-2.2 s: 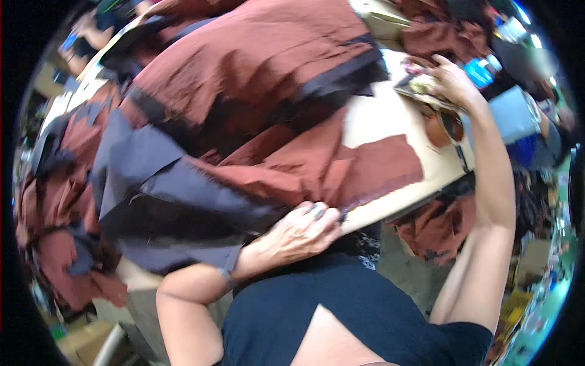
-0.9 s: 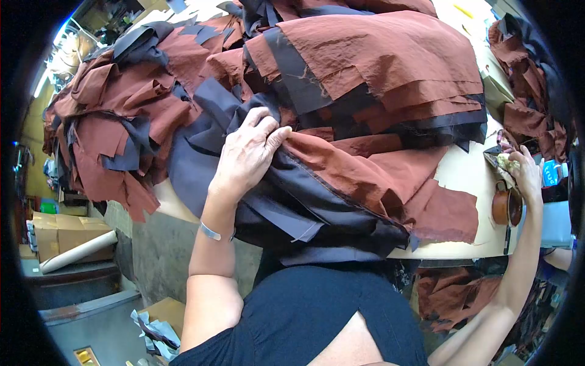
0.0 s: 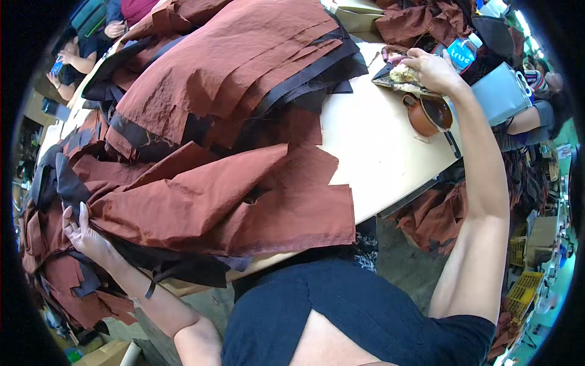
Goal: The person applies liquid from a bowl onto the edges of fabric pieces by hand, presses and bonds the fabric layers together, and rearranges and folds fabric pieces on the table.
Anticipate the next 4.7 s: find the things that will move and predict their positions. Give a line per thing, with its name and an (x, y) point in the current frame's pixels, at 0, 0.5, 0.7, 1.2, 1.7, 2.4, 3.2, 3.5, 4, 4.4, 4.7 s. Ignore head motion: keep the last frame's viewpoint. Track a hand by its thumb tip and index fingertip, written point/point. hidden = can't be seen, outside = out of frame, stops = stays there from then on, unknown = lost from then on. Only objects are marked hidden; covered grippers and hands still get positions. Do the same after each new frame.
rust and dark navy layered fabric piece: (197, 206) (169, 208) (119, 200) (178, 133) (182, 126) (172, 140) (128, 154) (133, 147) (176, 160) (185, 153) (192, 147)
left hand: (80, 205)/(70, 205) (59, 207)/(52, 194) (32, 189)/(28, 176) (184, 155)/(200, 156) (194, 171)/(208, 166) (175, 171)/(186, 165) (81, 181)/(85, 171) (76, 173)/(79, 164) (120, 167)/(120, 156) (256, 179)/(265, 161) (268, 173)/(273, 162)
right hand: (421, 74)/(407, 68) (425, 74)/(410, 61) (421, 75)/(410, 60) (425, 72)/(414, 60) (423, 74)/(417, 55) (362, 127)/(352, 93) (336, 145)/(313, 105) (191, 194)/(200, 101) (275, 131)/(259, 83) (311, 173)/(314, 122) (330, 174)/(316, 139)

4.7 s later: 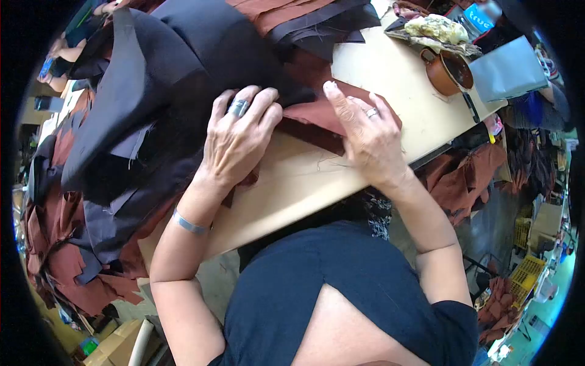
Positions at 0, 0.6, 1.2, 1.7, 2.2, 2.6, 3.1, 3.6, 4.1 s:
rust and dark navy layered fabric piece: (183, 101) (192, 88) (194, 96) (227, 113) (231, 105) (230, 106) (229, 107) stops
left hand: (272, 124)/(277, 111) (314, 74)/(316, 56) (280, 104)/(292, 89) (307, 175)/(325, 152) (310, 177)/(324, 153) (309, 177)/(324, 155) (307, 180)/(328, 159) (307, 179)/(328, 158) (305, 180)/(322, 158)
right hand: (344, 125)/(328, 83) (392, 88)/(371, 51) (432, 103)/(412, 57) (424, 98)/(406, 72) (499, 89)/(494, 62) (453, 99)/(457, 74) (470, 110)/(463, 93) (425, 130)/(421, 109) (427, 135)/(416, 111)

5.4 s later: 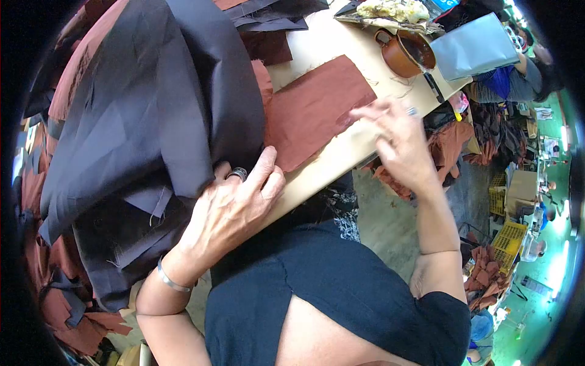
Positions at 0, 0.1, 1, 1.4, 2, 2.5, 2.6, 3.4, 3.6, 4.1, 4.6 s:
rust and dark navy layered fabric piece: (165, 133) (165, 134) (167, 143) (169, 145) (174, 143) (171, 146) (170, 145) (172, 156) (174, 155) (170, 151) (103, 237)
left hand: (270, 194)/(269, 175) (269, 194)/(271, 175) (261, 205)/(261, 186) (262, 205)/(259, 192) (261, 206)/(260, 188) (258, 209)/(263, 185) (258, 208)/(263, 184) (263, 215)/(258, 213) (264, 215)/(259, 213) (263, 216)/(257, 214) outside
right hand: (382, 137)/(358, 116) (365, 147)/(338, 127) (339, 168)/(317, 137) (339, 159)/(314, 133) (425, 75)/(420, 53) (432, 81)/(432, 58) (420, 92)/(419, 69) (301, 199)/(279, 182) (300, 197)/(277, 182) (329, 173)/(301, 157) (375, 121)/(352, 90)

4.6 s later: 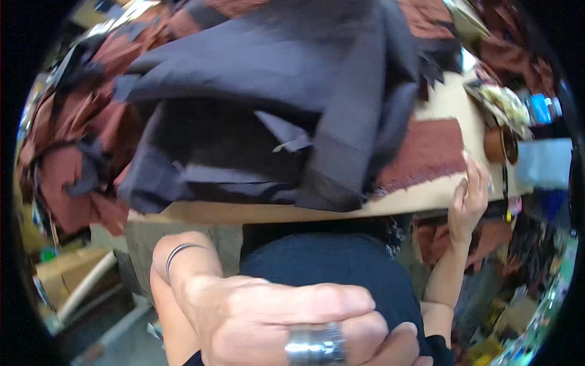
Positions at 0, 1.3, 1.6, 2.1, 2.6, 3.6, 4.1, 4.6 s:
rust and dark navy layered fabric piece: (283, 119) (342, 79) (345, 89) (345, 89) (344, 91) (181, 140) (145, 150) (186, 109)
black thread snips: (505, 178) (513, 188) (489, 188) (475, 174) (503, 188) hidden hidden hidden
left hand: (398, 357)/(412, 342) (328, 187)/(350, 174) (327, 187)/(345, 176) (326, 186)/(344, 176) (324, 186)/(345, 177) (206, 171)/(206, 144) (221, 201)/(223, 180) outside
right hand: (465, 182)/(465, 152) (506, 199)/(516, 182) (482, 206)/(499, 178) (466, 189)/(485, 162) (501, 188)/(517, 177) (504, 170)/(521, 163) (454, 164)/(472, 147) (279, 178)/(244, 160)

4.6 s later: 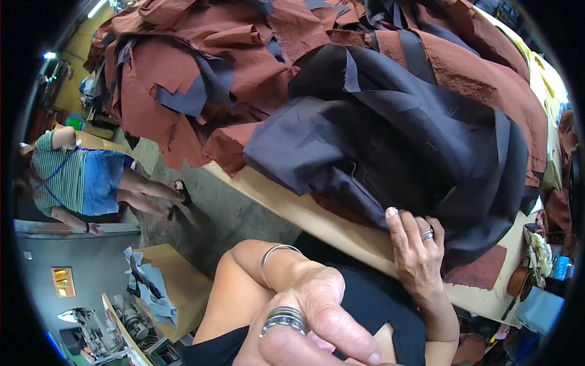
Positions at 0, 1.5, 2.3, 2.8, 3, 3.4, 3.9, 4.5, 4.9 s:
rust and dark navy layered fabric piece: (402, 156) (392, 140) (402, 185) hidden (106, 26) (153, 19) (175, 5) stops
rust and dark navy layered fabric piece: (480, 82) (480, 82) (480, 82) (480, 82) (480, 82) (480, 82) (480, 82) (502, 115) (480, 101)
left hand: outside (248, 141)/(255, 124) (324, 232)/(373, 212) unknown
right hand: (397, 236)/(390, 211) (475, 183)/(474, 133) (503, 263)/(524, 195) unknown

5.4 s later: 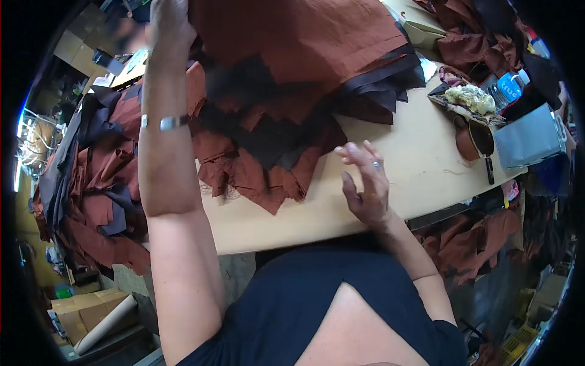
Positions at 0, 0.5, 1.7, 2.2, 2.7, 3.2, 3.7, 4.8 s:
rust and dark navy layered fabric piece: (288, 46) (309, 135) (289, 167) (278, 157) (285, 152) (270, 149) (271, 148) (286, 155)
black thread snips: (489, 169) (489, 169) (489, 169) (489, 169) (489, 169) (499, 164) (416, 161) (492, 159)
left hand: outside (197, 166)/(188, 171) (313, 175)/(315, 148) (358, 164)/(368, 151) (370, 153)/(376, 147) (368, 156)/(383, 150) (369, 157)/(397, 136) (363, 225)/(372, 217)
right hand: (345, 173)/(350, 143) (389, 146)/(422, 110) (395, 170)/(407, 122) (412, 149)/(418, 118) (495, 178)/(506, 161) (497, 176)/(508, 160) (414, 168)/(419, 141) (493, 158)/(505, 143)

